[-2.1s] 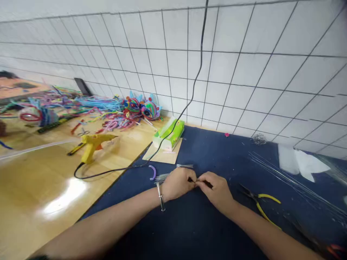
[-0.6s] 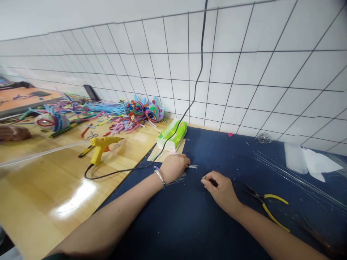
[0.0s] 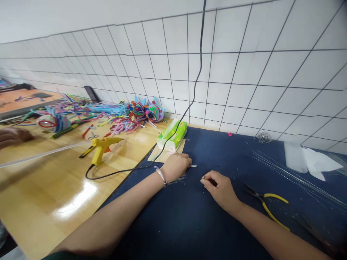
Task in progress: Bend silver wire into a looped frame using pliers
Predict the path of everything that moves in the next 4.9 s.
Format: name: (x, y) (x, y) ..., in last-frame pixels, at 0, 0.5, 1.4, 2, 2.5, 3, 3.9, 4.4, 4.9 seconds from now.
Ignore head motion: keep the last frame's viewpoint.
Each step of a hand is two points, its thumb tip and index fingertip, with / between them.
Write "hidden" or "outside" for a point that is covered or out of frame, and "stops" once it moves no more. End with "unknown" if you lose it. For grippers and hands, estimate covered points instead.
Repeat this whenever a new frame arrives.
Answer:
small bundle of short silver wire pieces: (203, 178) (203, 179) (203, 178) (203, 178) (201, 168) (200, 167) (197, 165) stops
left hand: (190, 165)/(189, 166) (189, 164)/(190, 164) (201, 171)/(203, 171) (201, 169)/(203, 170) (201, 170)/(203, 171) (200, 169)/(203, 171) (197, 166)/(199, 168) (196, 165)/(198, 166) (193, 164)/(196, 165)
right hand: (206, 180)/(205, 183) (207, 181)/(205, 184) (206, 180)/(205, 181) (206, 180)/(205, 182) (209, 175)/(206, 177) (203, 178)/(202, 180) (202, 165)/(201, 166) (201, 165)/(200, 166) (198, 164)/(198, 165)

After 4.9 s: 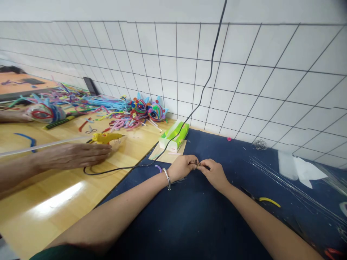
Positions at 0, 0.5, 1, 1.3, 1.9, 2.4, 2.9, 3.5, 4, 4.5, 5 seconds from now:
small bundle of short silver wire pieces: (197, 165) (199, 166) (201, 166) (201, 165) (206, 164) (207, 165) (206, 166) (219, 189) (229, 208) (232, 210) (228, 206)
left hand: (195, 166)/(198, 167) (196, 166)/(198, 169) (196, 166)/(198, 169) (197, 164)/(198, 166) (194, 156)/(194, 157) (193, 154)/(193, 153) (198, 156)/(200, 156) (216, 191)/(219, 188) (230, 224)/(225, 211) (230, 226)/(225, 213) (229, 219)/(221, 207)
right hand: (200, 167)/(199, 167) (201, 167)/(201, 170) (200, 166)/(204, 170) (202, 166)/(203, 168) (208, 162)/(207, 165) (207, 163)/(207, 165) (207, 164)/(205, 166) (220, 189)/(220, 196) (226, 214)/(226, 214) (228, 216)/(224, 207) (229, 211)/(226, 198)

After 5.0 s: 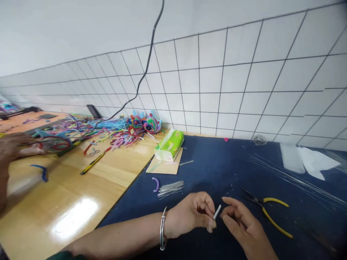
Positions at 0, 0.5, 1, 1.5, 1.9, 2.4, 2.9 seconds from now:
small bundle of short silver wire pieces: (217, 212) (188, 149) (187, 150) (186, 151) stops
bundle of medium-length cut silver wires: (171, 189) (171, 189) (171, 189) (171, 189) (171, 189) (171, 189) (177, 186)
left hand: (220, 227)/(214, 214) (186, 152)/(186, 150) unknown
right hand: (224, 217)/(221, 203) (219, 227)/(214, 227) (219, 230)/(215, 230) stops

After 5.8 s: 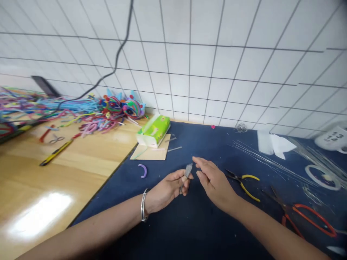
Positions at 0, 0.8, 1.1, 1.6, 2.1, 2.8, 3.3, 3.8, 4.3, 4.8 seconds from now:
bundle of medium-length cut silver wires: (187, 173) (180, 179) (166, 156) (168, 158) (181, 175) (182, 185) (180, 185) (180, 175) (177, 177) (166, 159)
left hand: (188, 176)/(193, 178) (188, 181)/(190, 189) (173, 159)/(178, 160) (173, 160)/(179, 162) (186, 178)/(190, 188) (190, 188)/(194, 197) (188, 185)/(187, 192) (185, 179)/(186, 184) (184, 179)/(187, 183) (170, 161)/(174, 164)
right hand: (202, 172)/(193, 158) (187, 181)/(178, 165) (196, 169)/(192, 156) (195, 170)/(188, 166) (189, 176)/(184, 167) (186, 184)/(184, 187) (184, 184)/(180, 182) (189, 178)/(179, 168) (185, 183)/(177, 169) (190, 176)/(184, 166)

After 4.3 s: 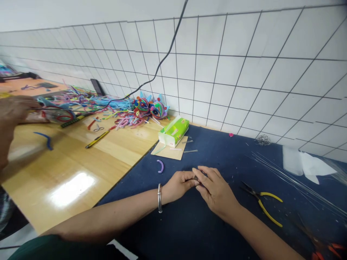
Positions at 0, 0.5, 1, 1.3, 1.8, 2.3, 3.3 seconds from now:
bundle of medium-length cut silver wires: (196, 178) (186, 158) (183, 159) (184, 160) (182, 157) (179, 168) (177, 168)
left hand: (200, 183)/(202, 187) (187, 162)/(190, 165) (186, 163)/(189, 167) (187, 163)/(190, 168) (182, 160)/(185, 163) (173, 168)/(173, 171) (174, 169)/(172, 169)
right hand: (201, 186)/(194, 170) (206, 180)/(200, 169) (205, 182)/(199, 171) (203, 185)/(197, 171) (202, 185)/(195, 173) (202, 186)/(195, 176) (201, 187)/(194, 182)

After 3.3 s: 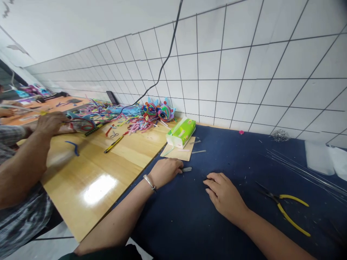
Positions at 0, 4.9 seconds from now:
left hand: (182, 171)/(181, 170) (193, 171)/(197, 168)
right hand: (211, 188)/(204, 183) outside

